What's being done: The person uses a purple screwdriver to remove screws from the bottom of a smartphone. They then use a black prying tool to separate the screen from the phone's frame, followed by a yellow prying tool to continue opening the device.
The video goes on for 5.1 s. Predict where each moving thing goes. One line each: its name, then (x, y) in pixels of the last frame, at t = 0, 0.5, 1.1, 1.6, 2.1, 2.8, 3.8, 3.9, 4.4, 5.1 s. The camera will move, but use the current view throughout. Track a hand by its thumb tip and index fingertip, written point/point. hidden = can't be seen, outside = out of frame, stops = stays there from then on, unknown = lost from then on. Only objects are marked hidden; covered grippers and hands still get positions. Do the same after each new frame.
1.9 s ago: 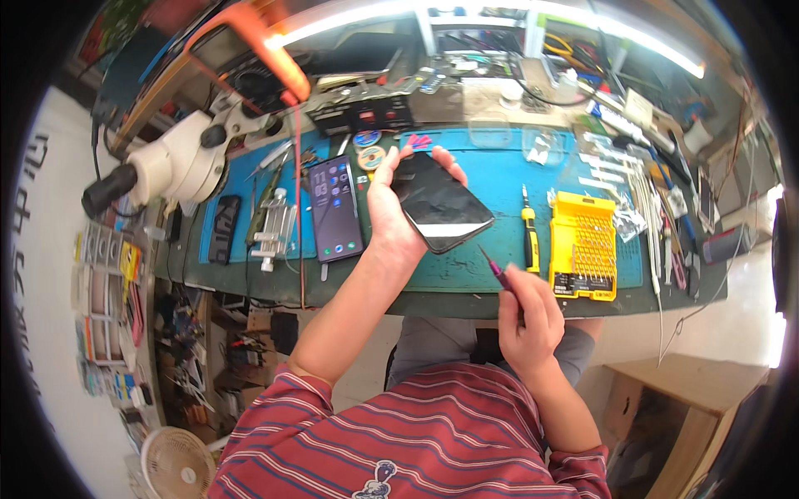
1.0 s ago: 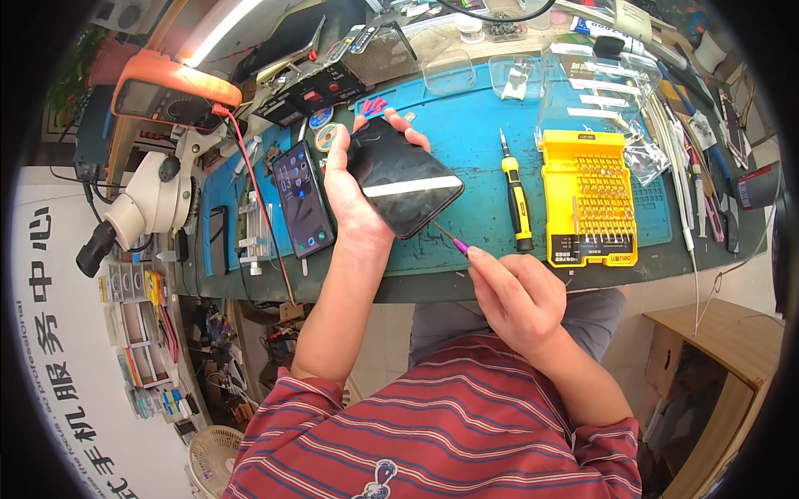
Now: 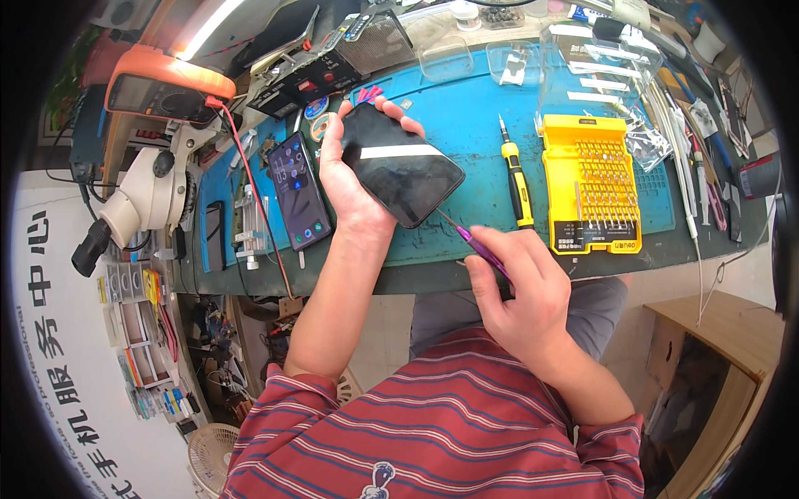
left hand: (334, 115)/(352, 107) (350, 118)/(353, 108) (354, 120)/(355, 107) (358, 123)/(356, 106) (360, 121)/(358, 104) (362, 124)/(362, 106) (365, 127)/(364, 100) (372, 130)/(366, 98) (375, 135)/(365, 97) (379, 139)/(367, 97)

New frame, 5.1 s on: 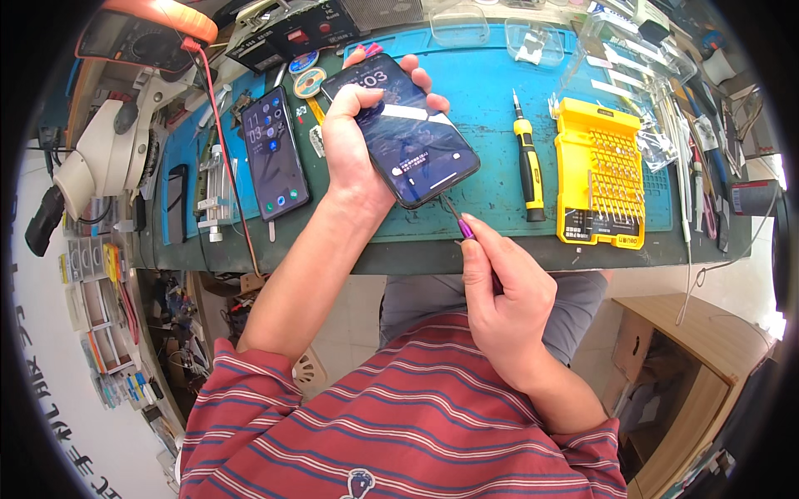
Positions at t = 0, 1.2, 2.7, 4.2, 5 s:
purple screwdriver: (471, 237) (488, 235) (483, 232) (491, 232) (490, 230)
left hand: (378, 98)/(369, 51) (387, 96)/(379, 55) (391, 94)/(405, 59) (387, 93)/(376, 53) (391, 97)/(376, 52)
right hand: (466, 244)/(469, 216) (484, 242)/(483, 224) (476, 235)/(479, 208) (490, 242)/(487, 226) (484, 244)/(490, 223)

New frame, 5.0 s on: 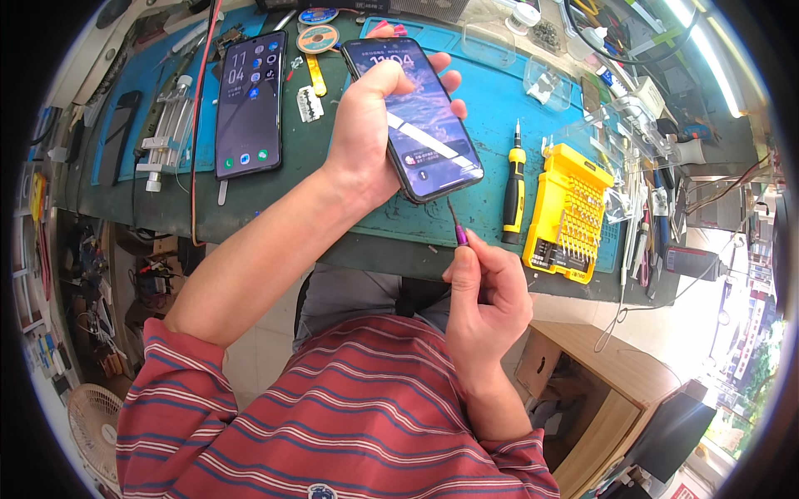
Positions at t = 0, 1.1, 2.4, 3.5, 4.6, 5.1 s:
black smartphone with cloudy lock screen: (417, 120) (449, 179) (420, 144) (420, 134) (424, 132) (412, 130)
purple screwdriver: (463, 242) (553, 237) (488, 270) (474, 254) (472, 257) (467, 246)
left hand: (409, 84)/(406, 35) (399, 108)/(440, 138) (438, 147)/(467, 125) (432, 130)/(462, 110) (434, 148)/(467, 109) (420, 133)/(460, 108)
right hand: (455, 254)/(465, 235) (502, 211)/(534, 190) (482, 274)/(500, 252) (464, 261)/(486, 237) (469, 262)/(479, 251) (463, 253)/(474, 243)

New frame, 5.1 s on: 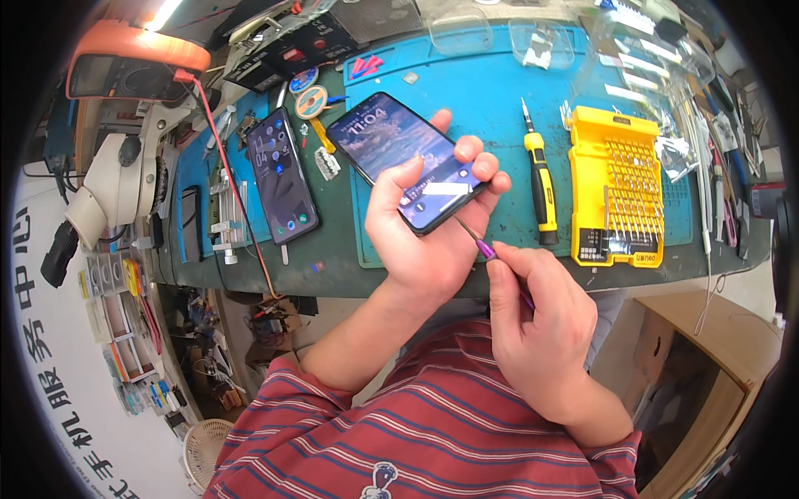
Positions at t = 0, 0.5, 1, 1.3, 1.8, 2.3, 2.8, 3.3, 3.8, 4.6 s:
black smartphone with cloudy lock screen: (407, 160) (409, 148) (356, 118) (354, 121) (365, 129) (397, 154) (399, 156) (399, 156) (400, 156) hidden
purple screwdriver: (496, 259) (501, 249) (543, 269) (515, 257) (511, 254) (507, 269) (499, 257) stops
left hand: (410, 162)/(451, 115) (414, 145)/(454, 105) (348, 129)/(404, 67) (281, 101)/(379, 67) (304, 94)/(367, 66) (338, 99)/(371, 84) (344, 101)/(358, 85) unknown
right hand: (494, 267)/(501, 255) (499, 261)/(507, 247) (542, 277)/(543, 256) (517, 264)/(518, 240) (508, 263)/(509, 232) (504, 273)/(510, 253) (501, 268)/(508, 248) stops

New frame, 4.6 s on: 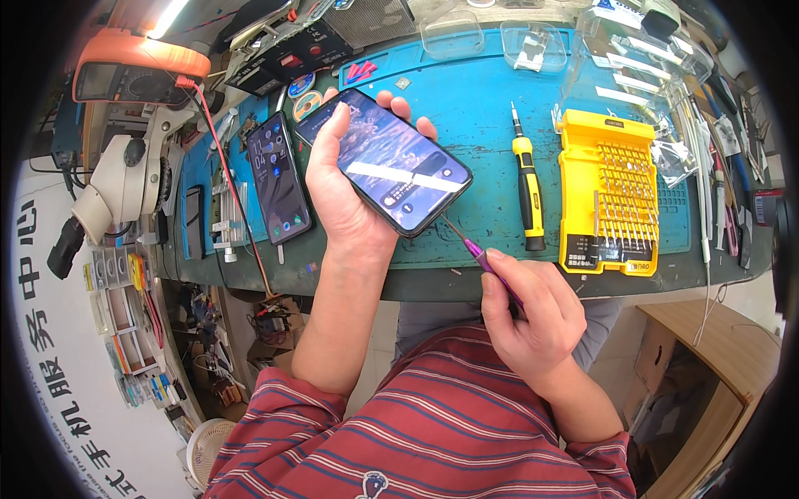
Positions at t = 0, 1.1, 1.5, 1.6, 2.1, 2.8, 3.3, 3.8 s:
right hand: (489, 273)/(493, 252) (488, 271)/(496, 250) (494, 268)/(495, 246) (494, 268)/(495, 245) (501, 266)/(496, 243) (492, 268)/(495, 246) (503, 261)/(498, 241) (492, 263)/(490, 245)

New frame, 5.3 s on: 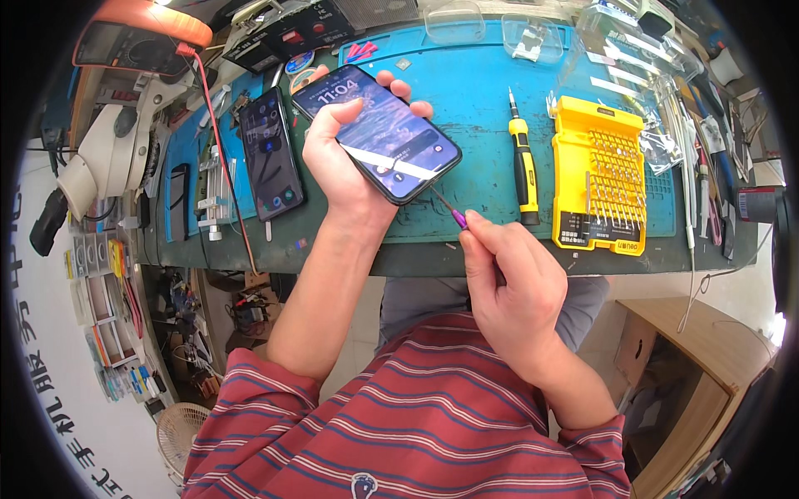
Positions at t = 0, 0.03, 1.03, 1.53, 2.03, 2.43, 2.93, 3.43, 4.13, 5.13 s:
black smartphone with cloudy lock screen: (380, 132) (380, 133) (353, 132) (377, 145) (382, 144) (385, 141) (381, 166) (377, 172) hidden (382, 174)
purple screwdriver: (467, 226) (467, 226) (485, 159) (463, 186) stops
black plier-like prying tool: hidden hidden hidden hidden hidden hidden (498, 275) (458, 258) stops
left hand: (357, 108)/(349, 69) (357, 108)/(349, 69) (307, 99)/(324, 63) (333, 94)/(370, 69) (342, 94)/(367, 67) (342, 95)/(352, 64) (310, 122)/(348, 111) (295, 129)/(341, 104) unknown
right hand: (464, 240)/(473, 221) (464, 240)/(473, 221) (480, 187)/(474, 140) (727, 150)/(726, 141) (722, 170)/(721, 161) unknown

